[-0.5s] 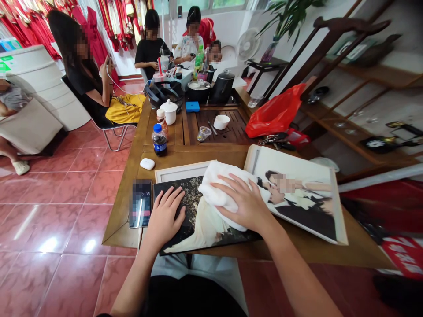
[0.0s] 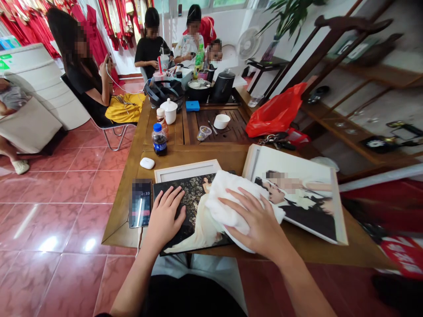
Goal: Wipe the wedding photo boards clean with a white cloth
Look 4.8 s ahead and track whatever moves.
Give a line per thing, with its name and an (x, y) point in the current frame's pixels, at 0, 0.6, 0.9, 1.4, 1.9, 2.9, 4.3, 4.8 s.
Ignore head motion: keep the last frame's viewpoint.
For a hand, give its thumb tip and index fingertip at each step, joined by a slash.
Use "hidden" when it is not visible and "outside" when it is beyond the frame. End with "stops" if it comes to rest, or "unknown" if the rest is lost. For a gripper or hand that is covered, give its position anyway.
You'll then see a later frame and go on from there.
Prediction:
white cloth: (239, 207) (228, 188) (228, 197) (227, 201) (219, 200) (218, 205) (227, 192) (236, 206)
right hand: (227, 221)/(219, 201) (214, 199)/(208, 182) (216, 211)/(208, 193) (215, 216)/(206, 196) (211, 218)/(200, 198) (211, 224)/(198, 203) (215, 206)/(208, 188) (223, 221)/(217, 200)

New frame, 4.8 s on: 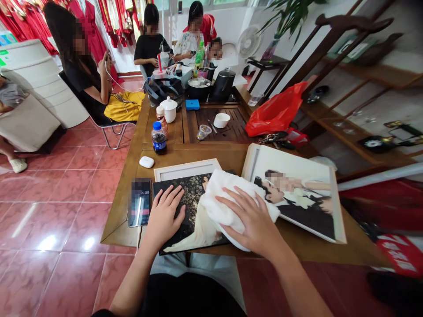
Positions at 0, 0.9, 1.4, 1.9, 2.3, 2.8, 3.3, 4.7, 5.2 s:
white cloth: (235, 205) (224, 199) (217, 202) (214, 206) (216, 200) (214, 213) (230, 217) (211, 204) (220, 197)
right hand: (222, 219)/(216, 199) (213, 214)/(205, 195) (208, 218)/(198, 199) (206, 226)/(194, 203) (206, 217)/(197, 197) (205, 238)/(193, 213) (218, 236)/(208, 212) (200, 224)/(191, 202) (207, 210)/(202, 191)

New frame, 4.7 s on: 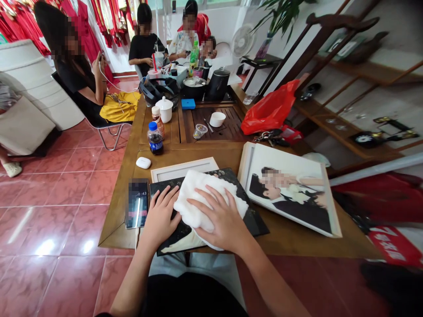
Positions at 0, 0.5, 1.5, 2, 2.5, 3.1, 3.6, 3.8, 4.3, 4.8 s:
white cloth: (208, 203) (217, 196) (216, 203) (223, 205) (225, 208) (218, 210) (213, 216) (228, 216) (233, 206) (228, 198)
right hand: (197, 223)/(188, 202) (204, 210)/(198, 191) (207, 218)/(198, 198) (211, 221)/(202, 201) (212, 225)/(202, 204) (208, 231)/(196, 208) (206, 240)/(192, 214) (216, 235)/(206, 211) (219, 218)/(212, 198) (215, 212)/(210, 194)

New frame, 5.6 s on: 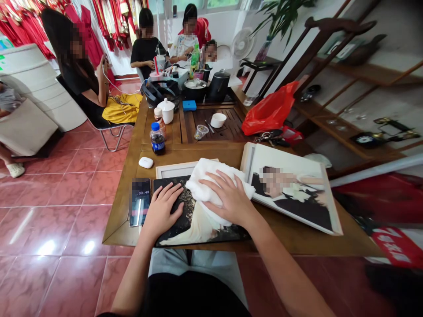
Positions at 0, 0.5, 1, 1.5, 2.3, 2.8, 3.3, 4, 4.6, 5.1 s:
white cloth: (217, 187) (225, 211) (211, 190) (218, 213) (211, 201) (220, 218) (230, 204) (194, 188) (195, 199) (193, 209)
left hand: (181, 204)/(185, 190) (182, 204)/(185, 189) (182, 204)/(185, 191) (182, 204)/(186, 189) (181, 205)/(185, 191) (181, 203)/(186, 189) (164, 193)/(169, 183) (162, 198)/(165, 189) stops
right hand: (205, 200)/(200, 183) (213, 230)/(203, 207) (198, 203)/(193, 186) (205, 231)/(196, 208) (196, 214)/(191, 196) (209, 241)/(200, 215) (223, 216)/(217, 196) (196, 213)/(179, 196) (199, 226)/(178, 208) (203, 241)/(177, 222)

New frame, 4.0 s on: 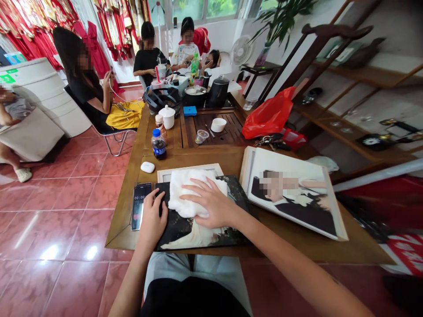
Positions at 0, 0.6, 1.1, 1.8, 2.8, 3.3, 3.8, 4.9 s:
white cloth: (195, 193) (195, 204) (194, 213) (204, 193) (222, 202) (224, 194) (238, 212) (239, 209)
left hand: (164, 203)/(166, 193) (164, 203)/(166, 193) (164, 203)/(167, 193) (164, 203)/(166, 193) (167, 207)/(181, 198) (173, 207)/(181, 198) stops
right hand: (197, 217)/(180, 201) (200, 231)/(179, 213) (204, 245)/(178, 226) (209, 216)/(188, 201) (227, 226)/(203, 207) (225, 216)/(207, 198) (237, 238)/(218, 215) (234, 231)/(217, 209)

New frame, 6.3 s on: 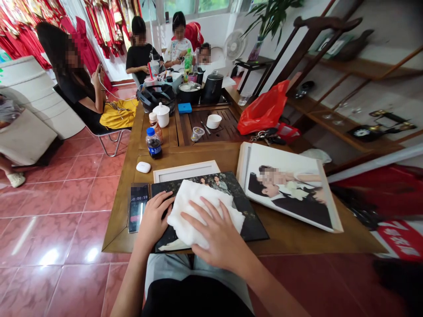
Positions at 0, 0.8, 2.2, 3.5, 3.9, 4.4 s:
white cloth: (202, 215) (203, 199) (234, 200) (244, 225) (241, 215) (233, 217)
left hand: (171, 206)/(178, 199) (171, 206)/(177, 200) (171, 206)/(178, 199) (171, 205)/(177, 197) (182, 189)/(180, 180) (188, 175)/(182, 183)
right hand: (199, 241)/(182, 215) (193, 215)/(184, 196) (221, 214)/(214, 196) (232, 243)/(222, 218) (234, 227)/(229, 207) (226, 231)/(218, 211)

